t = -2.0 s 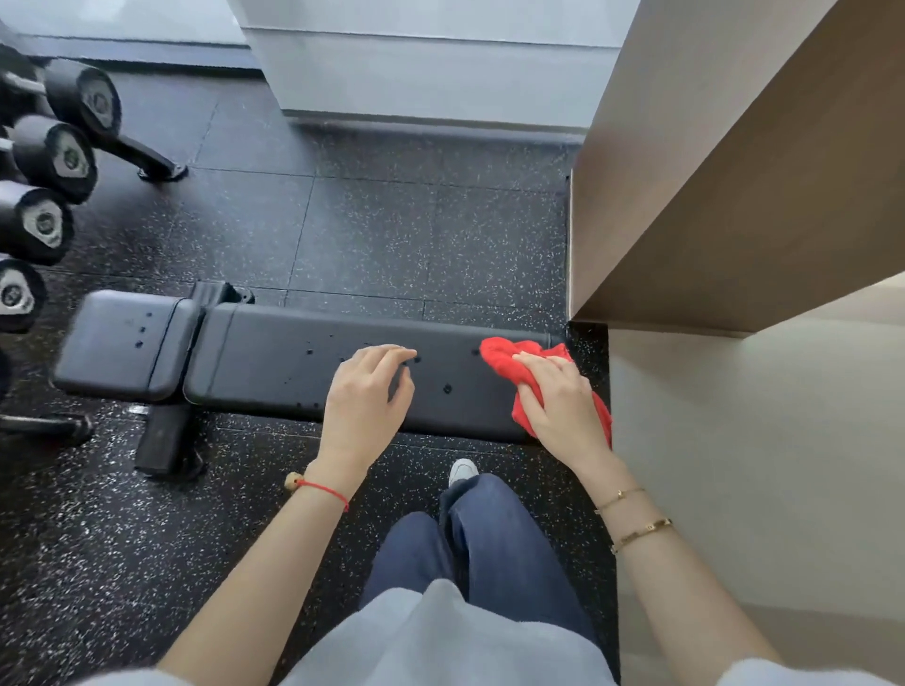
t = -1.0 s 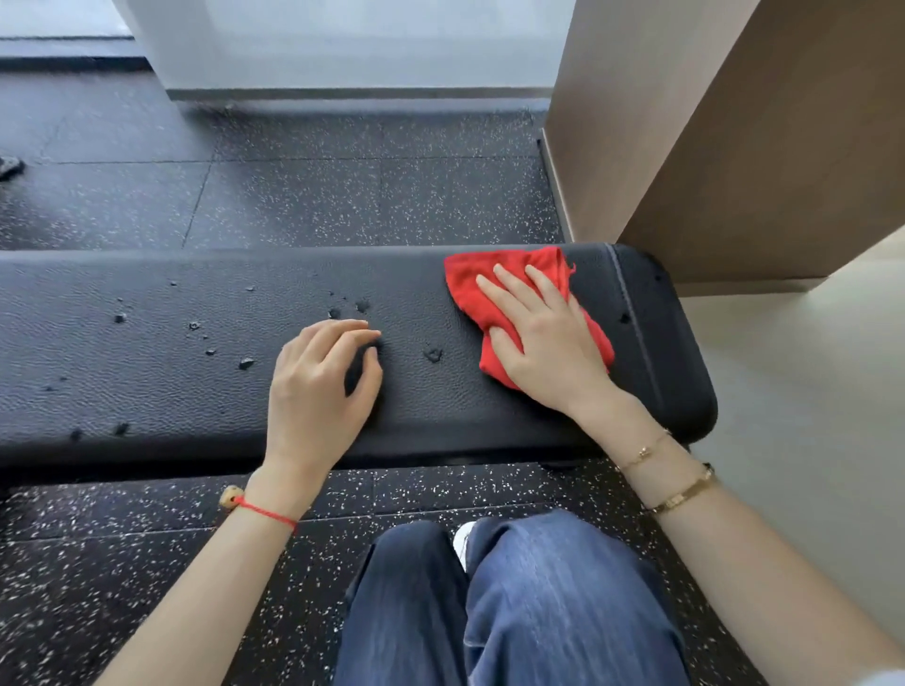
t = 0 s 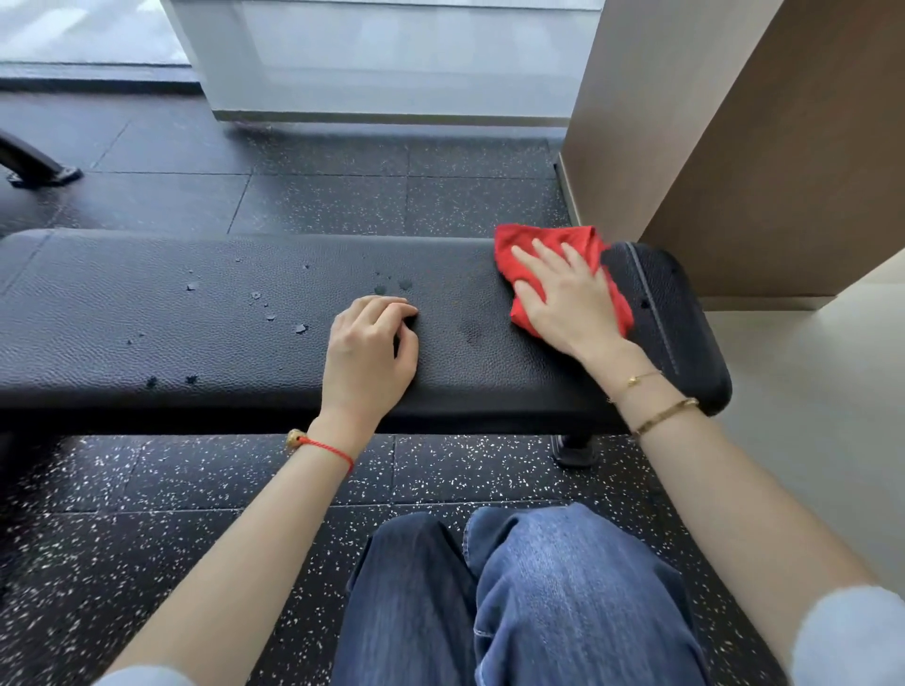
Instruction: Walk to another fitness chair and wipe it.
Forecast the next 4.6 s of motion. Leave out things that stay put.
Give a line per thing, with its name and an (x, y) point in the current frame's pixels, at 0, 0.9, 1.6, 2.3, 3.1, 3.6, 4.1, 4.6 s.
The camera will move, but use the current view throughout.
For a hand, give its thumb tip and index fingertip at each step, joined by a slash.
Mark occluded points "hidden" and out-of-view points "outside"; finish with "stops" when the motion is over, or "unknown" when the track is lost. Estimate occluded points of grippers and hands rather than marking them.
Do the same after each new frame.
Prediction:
red cleaning cloth: (549, 269) (560, 294) (560, 290) (609, 316) (628, 261) (603, 301) (519, 324) (545, 323)
left hand: (398, 328)/(407, 320) (411, 351)/(409, 317) stops
right hand: (520, 285)/(517, 250) (542, 323)/(534, 281) (533, 320)/(527, 278) (593, 348)/(582, 305) (602, 268)/(601, 236) (588, 330)/(576, 286) (519, 369)/(493, 324) (537, 363)/(517, 317)

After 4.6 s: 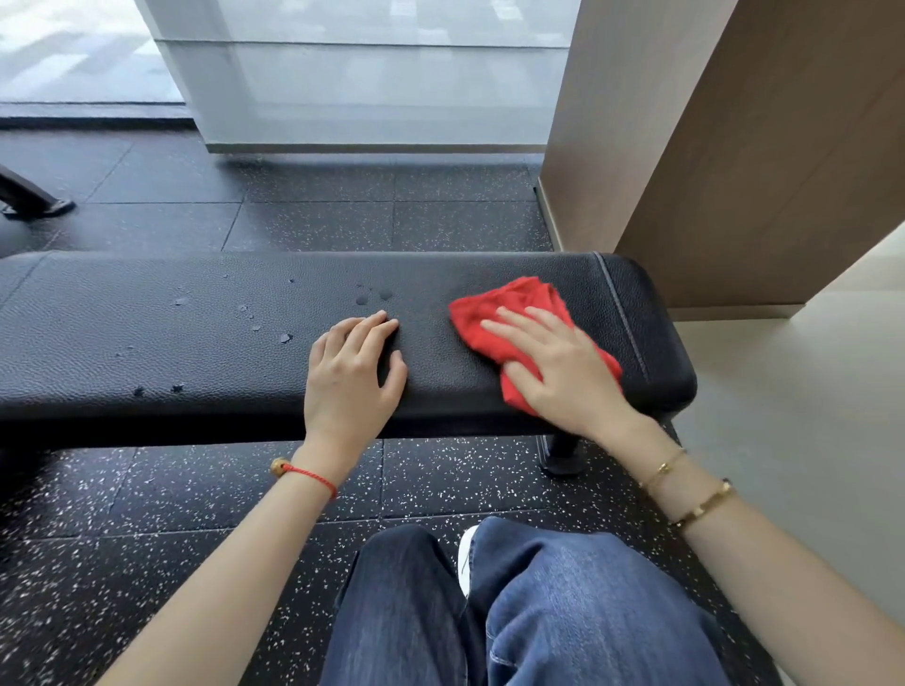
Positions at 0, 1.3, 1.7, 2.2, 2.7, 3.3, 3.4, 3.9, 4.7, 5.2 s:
red cleaning cloth: (518, 325) (591, 320) (516, 307) (577, 277) (584, 291) (574, 297) (562, 286) (593, 302) (596, 278) (607, 300)
left hand: (391, 354)/(385, 325) (392, 352)/(386, 324) (393, 355)/(387, 327) (393, 354)/(384, 328) (393, 352)/(387, 325) (395, 354)/(388, 327) (395, 354)/(388, 327) (436, 342)/(435, 320) stops
right hand: (512, 364)/(492, 321) (573, 344)/(566, 303) (499, 345)/(483, 302) (549, 296)/(545, 261) (561, 312)/(554, 273) (554, 320)/(545, 282) (537, 309)/(531, 271) (575, 323)/(566, 285) (569, 295)/(563, 262) (588, 323)/(578, 284)

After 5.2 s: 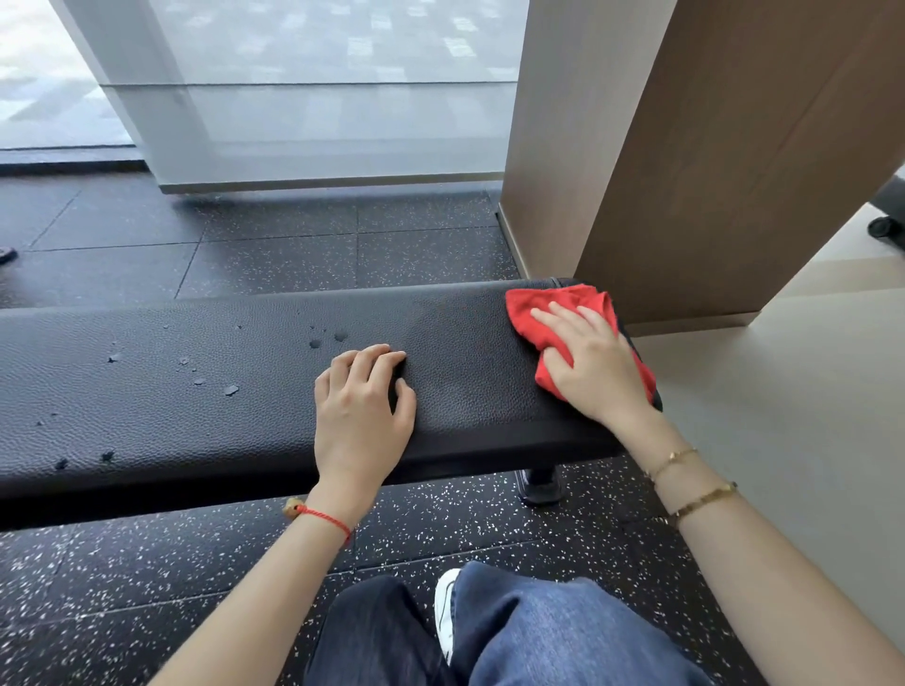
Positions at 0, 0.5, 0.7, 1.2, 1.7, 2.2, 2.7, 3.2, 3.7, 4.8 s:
red cleaning cloth: (566, 327) (513, 346) (552, 315) (547, 331) (526, 352) (484, 346) (375, 323) (361, 304) (374, 304) (416, 326)
left hand: (396, 383)/(393, 359) (396, 385)/(393, 361) (396, 385)/(393, 362) (397, 383)/(393, 360) (396, 384)/(393, 360) (394, 386)/(393, 362) (267, 401)/(275, 387) (269, 403)/(277, 389) stops
right hand: (549, 351)/(537, 312) (506, 385)/(483, 342) (533, 336)/(521, 300) (535, 357)/(519, 320) (524, 389)/(500, 345) (477, 386)/(451, 343) (365, 354)/(340, 319) (345, 331)/(326, 297) (358, 329)/(340, 296) (392, 360)/(377, 319)

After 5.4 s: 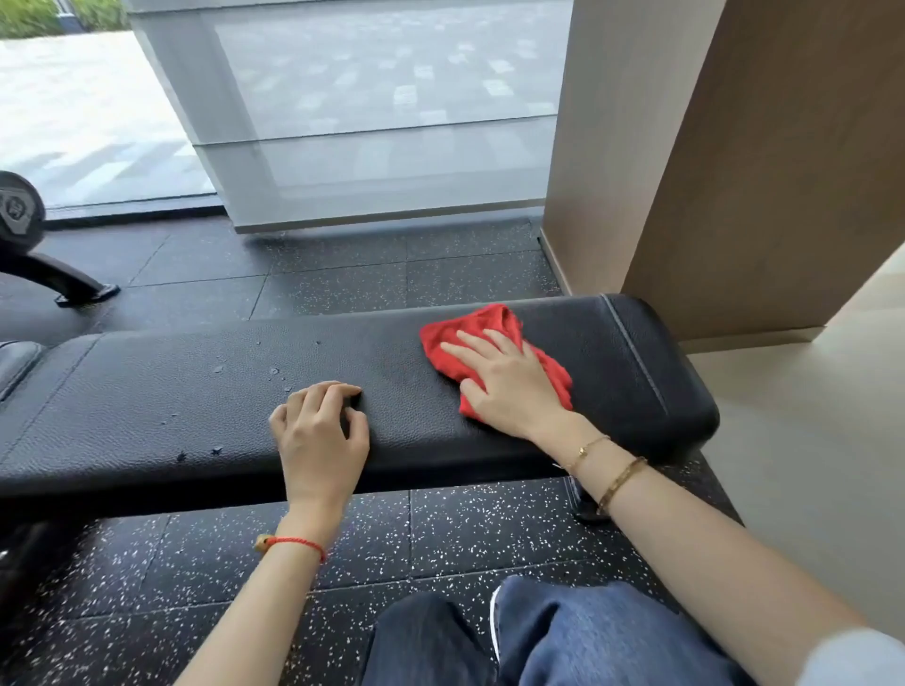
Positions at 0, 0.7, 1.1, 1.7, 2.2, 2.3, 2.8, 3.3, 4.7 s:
red cleaning cloth: (478, 348) (603, 327) (629, 312) (612, 325) (613, 353) (626, 342) (462, 347) (350, 381) (355, 326)
left hand: (347, 415)/(353, 399) (461, 386)/(463, 370) (460, 387)/(463, 369) (460, 386)/(462, 368) (459, 386)/(463, 370) (460, 386)/(464, 370) (305, 389)/(311, 365) (253, 414)/(258, 400) (258, 415)/(262, 401)
right hand: (464, 381)/(444, 345) (581, 346)/(568, 314) (608, 326)/(599, 297) (594, 344)/(581, 311) (605, 383)/(584, 343) (604, 361)/(591, 326) (458, 377)/(429, 345) (368, 420)/(322, 395) (340, 350)/(322, 322)

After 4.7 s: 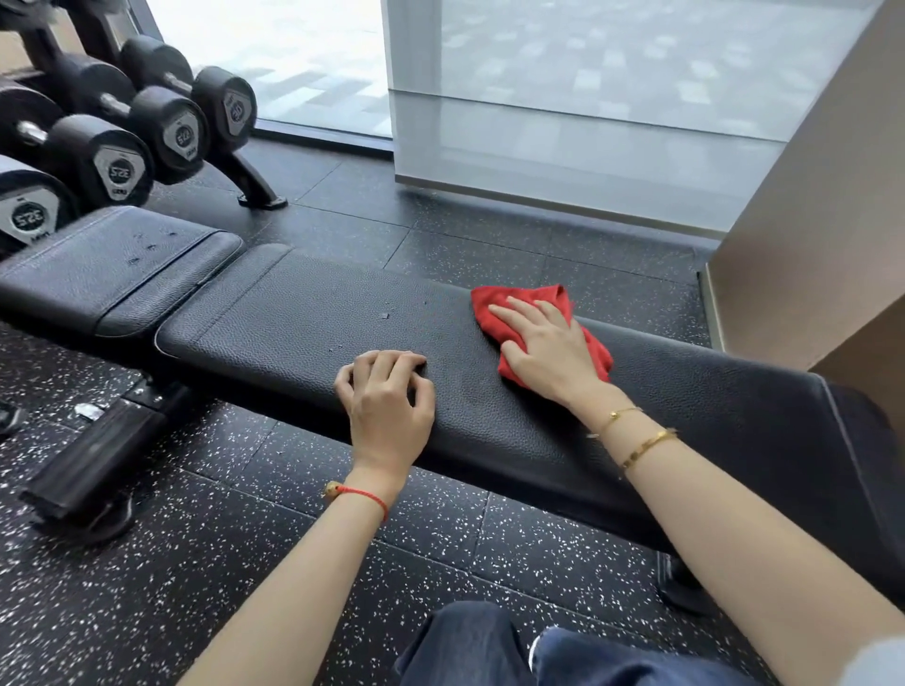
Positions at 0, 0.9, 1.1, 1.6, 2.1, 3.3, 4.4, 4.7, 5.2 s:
red cleaning cloth: (526, 322) (579, 405) (663, 394) (666, 360) (664, 360) (647, 382) (690, 383) (735, 437) (725, 376)
left hand: (414, 379)/(421, 366) (477, 373)/(482, 360) (510, 383)/(515, 373) (506, 395)/(514, 380) (505, 394)/(514, 379) (505, 396)/(515, 380) (511, 399)/(515, 378) (555, 407)/(554, 388) (585, 414)/(586, 394)
right hand: (504, 342)/(494, 307) (574, 453)/(542, 401) (645, 424)/(631, 376) (632, 373)/(633, 336) (630, 373)/(631, 334) (622, 411)/(606, 367) (659, 403)/(651, 360) (720, 477)/(695, 421) (694, 389)/(687, 351)

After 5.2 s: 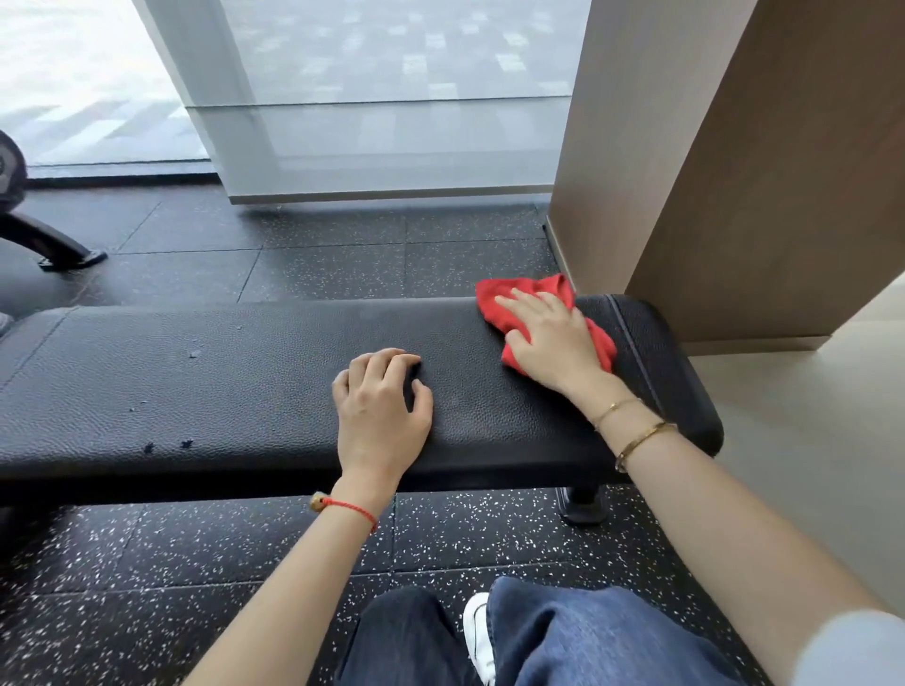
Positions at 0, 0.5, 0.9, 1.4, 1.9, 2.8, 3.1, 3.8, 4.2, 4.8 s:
red cleaning cloth: (532, 313) (544, 316) (391, 365) (280, 310) (217, 309) (231, 376) (175, 383) (165, 411) (324, 351) (195, 413)
left hand: (416, 385)/(413, 367) (358, 395)/(358, 379) (263, 408)/(261, 385) (96, 381)/(100, 359) (109, 375)/(121, 354) (85, 393)/(103, 370) (88, 393)/(105, 372) (82, 394)/(104, 371) stops
right hand: (509, 332)/(499, 299) (524, 335)/(513, 300) (399, 407)/(361, 369) (273, 341)/(246, 311) (210, 346)/(181, 315) (228, 413)/(203, 373) (162, 428)/(137, 389) (159, 467)/(128, 422) (304, 373)/(301, 336) (208, 460)/(167, 429)

